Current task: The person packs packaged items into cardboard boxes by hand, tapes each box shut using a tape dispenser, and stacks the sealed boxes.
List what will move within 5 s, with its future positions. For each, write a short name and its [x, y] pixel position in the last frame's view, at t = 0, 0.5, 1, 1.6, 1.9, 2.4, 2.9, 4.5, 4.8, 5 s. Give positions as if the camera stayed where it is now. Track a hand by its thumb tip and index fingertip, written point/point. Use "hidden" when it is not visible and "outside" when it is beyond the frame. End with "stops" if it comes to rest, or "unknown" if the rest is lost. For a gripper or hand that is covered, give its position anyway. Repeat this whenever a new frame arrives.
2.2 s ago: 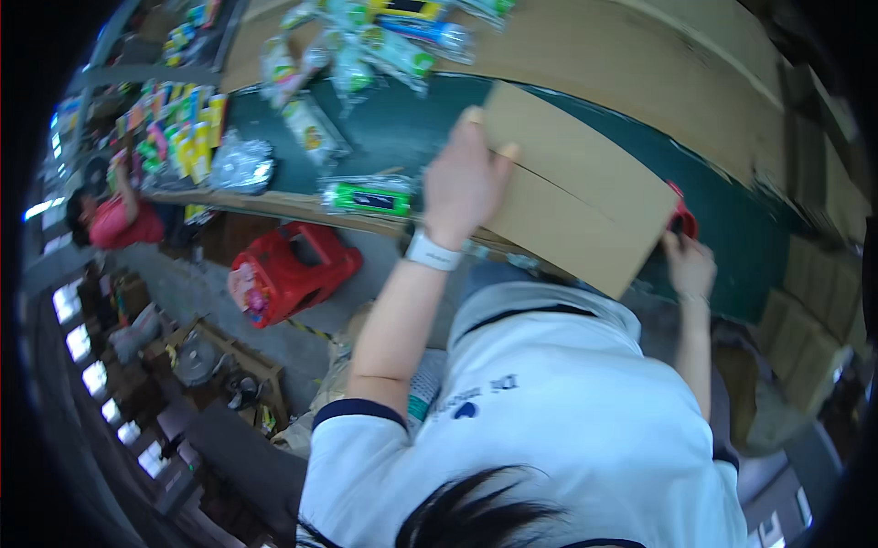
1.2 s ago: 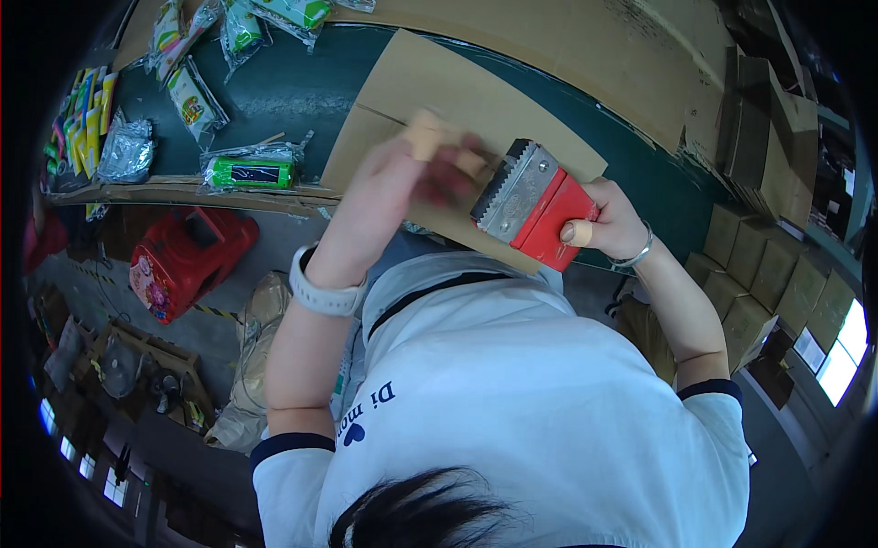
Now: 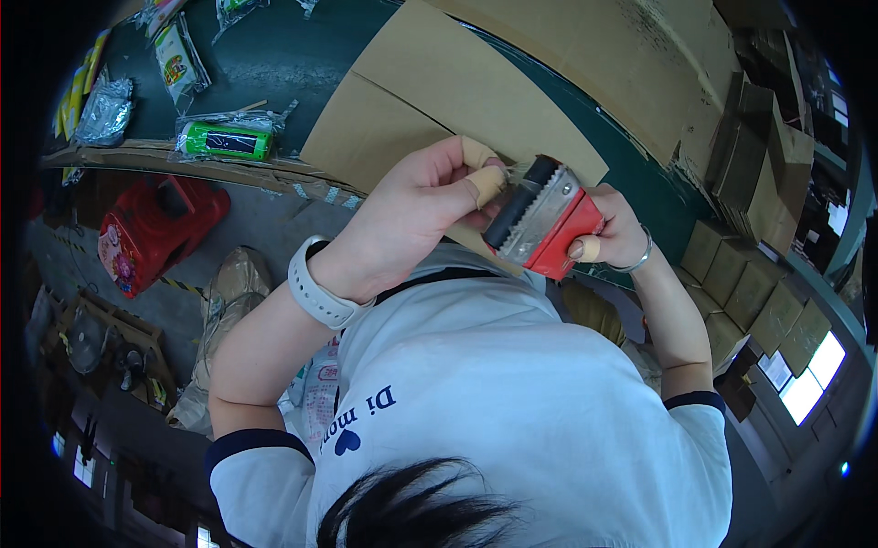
brown cardboard box: [446, 116] [446, 116] [446, 116] [446, 116] [446, 116] [446, 116] [446, 116] [416, 136] [511, 137] [464, 108]
red tape dispenser: [545, 219] [531, 226] [539, 232] [547, 222] [568, 228] [562, 218] [551, 211] [611, 210] stops
left hand: [500, 178]/[510, 178] [484, 173]/[504, 176] [505, 212]/[508, 212] [236, 46]/[253, 38] [293, 46]/[290, 35] [340, 69]/[341, 65] [405, 21]/outside [315, 18]/[341, 27] [341, 36]/[368, 7] [259, 96]/[299, 62]
right hand: [562, 257]/[548, 229] [558, 263]/[547, 232] [558, 265]/[551, 237] [572, 252]/[571, 239] [584, 255]/[577, 237] [578, 242]/[576, 234] [568, 230]/[566, 227] [517, 163]/[529, 150] [637, 179]/[619, 153] [662, 140]/[629, 154]

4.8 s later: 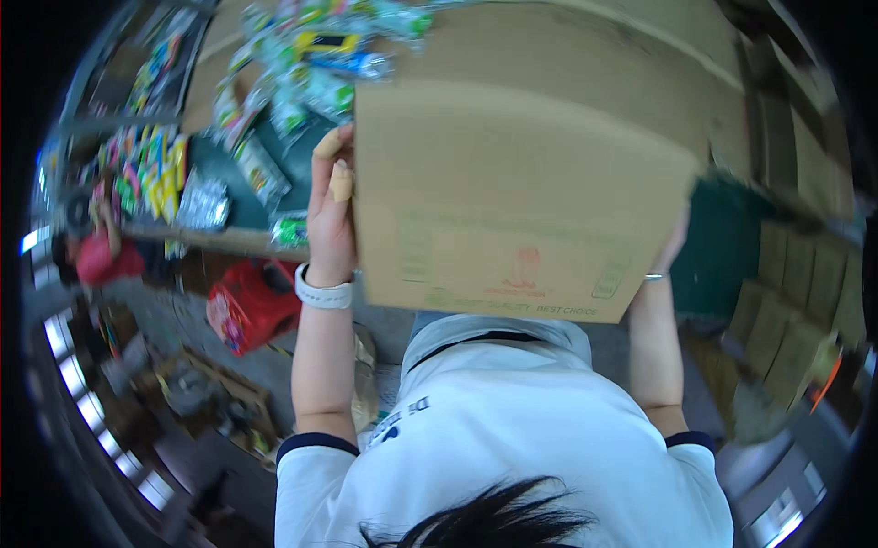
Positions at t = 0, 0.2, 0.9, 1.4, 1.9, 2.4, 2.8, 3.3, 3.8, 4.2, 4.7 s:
brown cardboard box: [514, 199] [471, 185] [486, 214] [486, 214] [486, 214] [486, 214] [486, 214] [482, 213] [464, 205] stops
bagged green flashlight: [288, 230] [288, 230] [342, 224] [303, 239] [373, 234] [331, 227] [459, 234] [458, 201] [413, 190] stops
bagged green flashlight: [261, 170] [261, 170] [245, 177] [250, 142] [418, 185] [393, 199] stops
bagged blue flashlight: [346, 63] [346, 63] [346, 63] [346, 63] [346, 63] [346, 63] [346, 63] [346, 63] [346, 63] [363, 66] [486, 194]
bagged green flashlight: [327, 93] [327, 93] [327, 93] [327, 93] [327, 93] [327, 93] [327, 93] [327, 93] [327, 93] [341, 134] [379, 176]
left hand: [349, 160]/[366, 130] [314, 207]/[336, 179] [355, 231]/[359, 213] [316, 239]/[322, 216] [368, 228]/[395, 211] [316, 211]/[347, 178] [351, 186]/[339, 138] [408, 222]/[394, 166] [325, 106]/[329, 110] [351, 138]/[350, 132] [387, 194]/[398, 177]
right hand: [664, 198]/[637, 178] [661, 149]/[634, 177] [253, 178]/[267, 149] [266, 152]/[295, 101] [421, 205]/[450, 196] [418, 235]/[435, 200] [485, 222]/[459, 210] [466, 200]/[493, 195] [364, 99]/[393, 107] [379, 81]/[390, 60] [472, 206]/[505, 206]

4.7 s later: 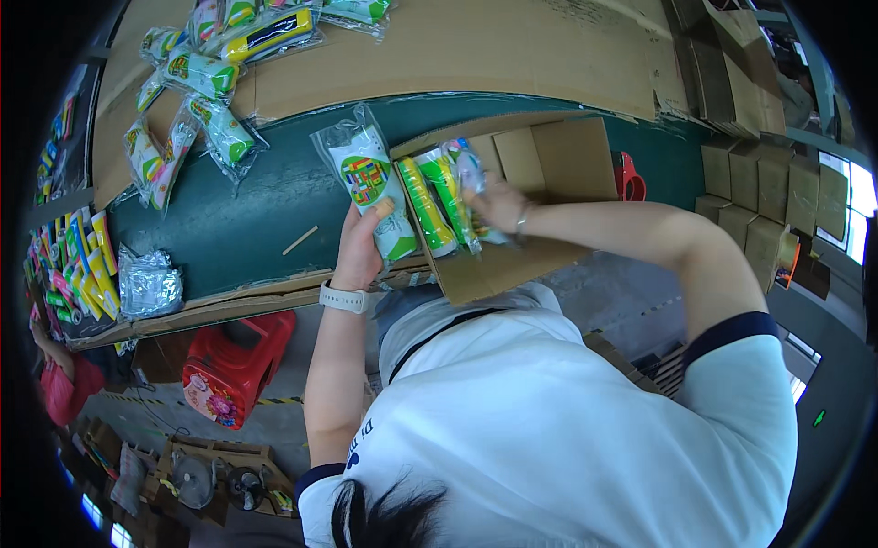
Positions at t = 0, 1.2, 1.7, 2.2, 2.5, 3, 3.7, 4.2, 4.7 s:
bagged green flashlight: [368, 185] [499, 172] [492, 177] [454, 163] stops
bagged blue flashlight: [226, 134] [269, 133] [356, 148] [512, 173] [505, 171] [500, 172] hidden hidden [454, 181]
bagged yellow flashlight: [269, 34] [269, 34] [269, 34] [269, 34] [269, 34] [269, 34] [268, 52] [515, 141] [494, 159]
left hand: [383, 203]/[384, 181] [274, 126]/[275, 119] [373, 174]/[370, 141] [524, 175]/[532, 170] [509, 168]/[518, 156] [481, 227]/[492, 210] [528, 206]/[539, 193] [494, 231]/[509, 216] [482, 224]/[494, 216]
right hand: [464, 193]/[487, 186] [478, 175]/[506, 164] [481, 173]/[499, 162] [634, 168]/[618, 155] [553, 204]/[554, 196] [479, 157]/[498, 141] [276, 77]/[272, 59] [523, 159]/[508, 89] [495, 174]/[512, 145]

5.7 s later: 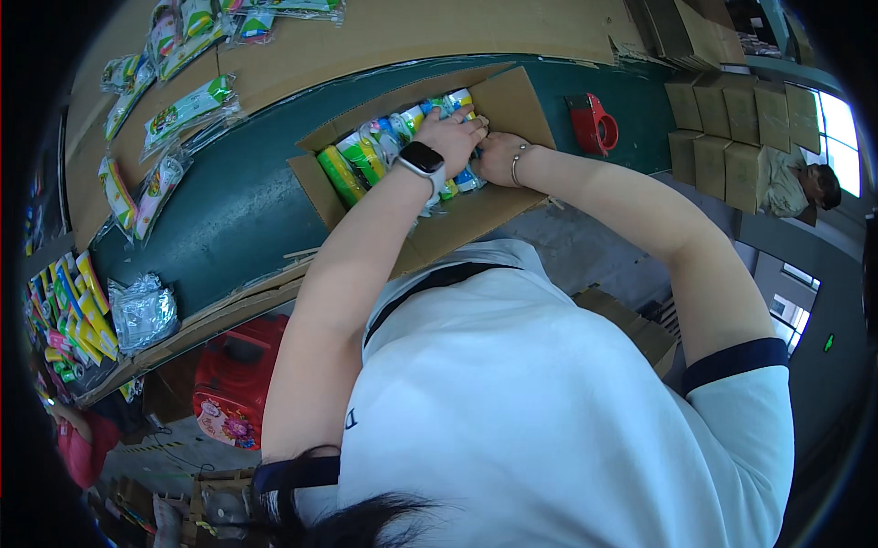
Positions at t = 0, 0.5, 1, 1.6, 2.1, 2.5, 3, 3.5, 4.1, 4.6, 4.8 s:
bagged yellow flashlight: [464, 123] [485, 134] [477, 127] [466, 117] stops
bagged green flashlight with pink card: [159, 192] [159, 192] [219, 203] [335, 222] [340, 179] [378, 154] [383, 172] [374, 159] [351, 148] stops
bagged flashlight with green card: [189, 111] [189, 111] [210, 107] [383, 180] [384, 220] [324, 168] stops
bagged flashlight with green card: outside outside outside outside outside outside outside [471, 149] [411, 163] [388, 141] [378, 130]
bagged pink flashlight: [118, 193] [118, 193] [118, 193] [118, 193] [118, 193] [118, 193] [118, 193] [118, 193] [114, 175] [453, 141] [465, 144]
left hand: [465, 147]/[483, 135] [227, 119]/[213, 87] [232, 205]/[223, 195] [336, 214]/[339, 196] [339, 199]/[329, 169] [407, 175]/[409, 168] [422, 244]/[426, 215] [411, 220]/[410, 207] [139, 164]/[119, 188] [358, 137]/[364, 97] [454, 150]/[466, 137]
right hand: [489, 175]/[488, 168] [499, 182]/[504, 179] [217, 121]/[222, 92] [379, 194]/[398, 155] [386, 202]/[385, 174] [464, 78]/[449, 79] [301, 15]/outside [487, 152]/[477, 118] [421, 204]/[434, 142] [407, 203]/[426, 168] [432, 249]/[432, 216]

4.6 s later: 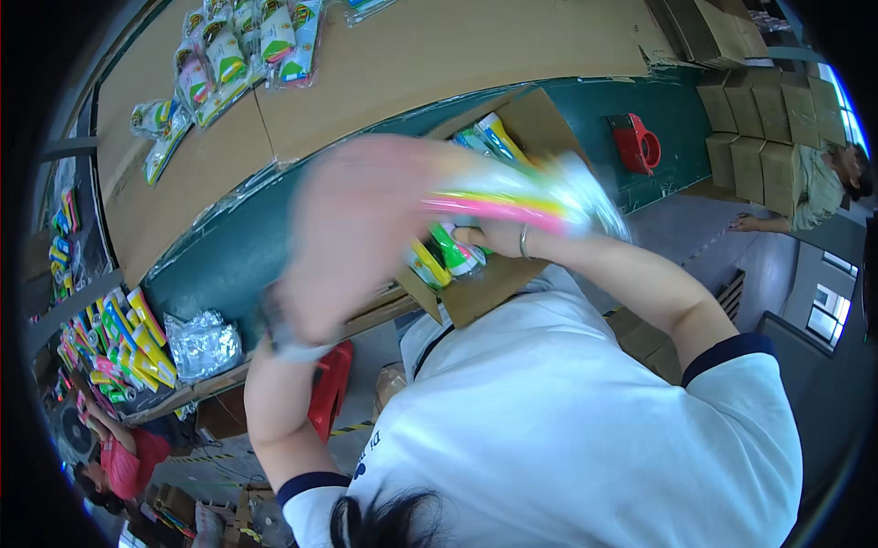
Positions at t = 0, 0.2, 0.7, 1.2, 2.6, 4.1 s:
bagged pink flashlight: [508, 203] [511, 185] [458, 176] [461, 171] [449, 164] [449, 164]
bagged pink flashlight with blue card: [300, 45] [300, 45] [300, 45] [334, 94] [492, 167] [467, 143]
bagged blue flashlight: outside outside outside outside outside [505, 163]
left hand: [410, 197]/[410, 158] [500, 187]/[509, 173] [492, 249]/[501, 210] [500, 246]/[517, 220] [488, 232]/[494, 207] [479, 213]/[498, 184]
right hand: [459, 241]/[472, 202] [489, 284]/[485, 251] [404, 76]/[410, 72] [343, 76]/[330, 69] [494, 166]/[512, 160] [498, 152]/[496, 130]

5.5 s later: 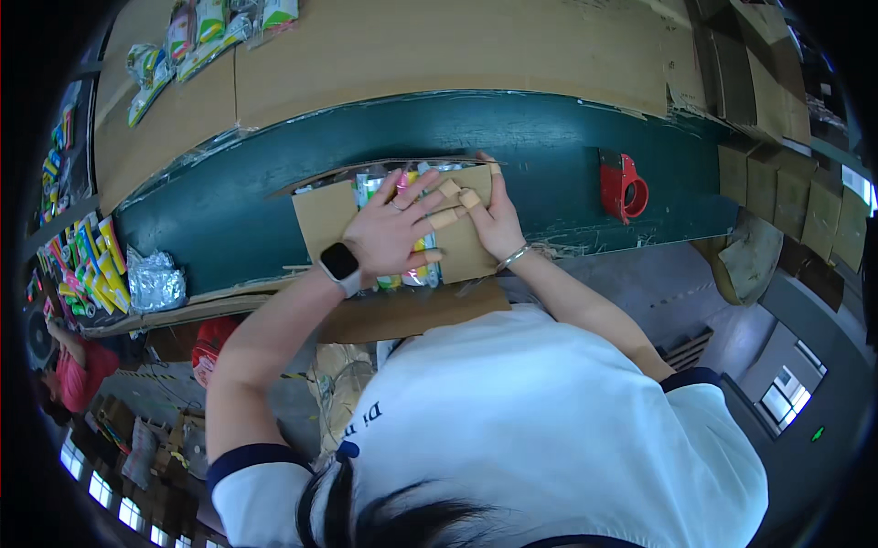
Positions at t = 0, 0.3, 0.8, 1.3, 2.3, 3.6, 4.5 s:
brown cardboard box: [401, 236] [402, 234] [404, 222] [405, 224] [409, 230] [420, 227] [394, 228]
red tape dispenser: [623, 188] [623, 188] [623, 188] [623, 188] [623, 188] [451, 225] [450, 221]
left hand: [435, 262]/[462, 216] [438, 256]/[464, 207] [414, 242]/[399, 193] [398, 187]/[388, 158] [374, 204]/[358, 178] [365, 190]/[359, 172] [280, 231]/[285, 229]
right hand: [474, 189]/[490, 153] [377, 113]/[364, 126] [397, 207]/[381, 169] [427, 216]/[425, 172] [433, 235]/[446, 169] [460, 246]/[457, 226] [450, 241]/[466, 221]

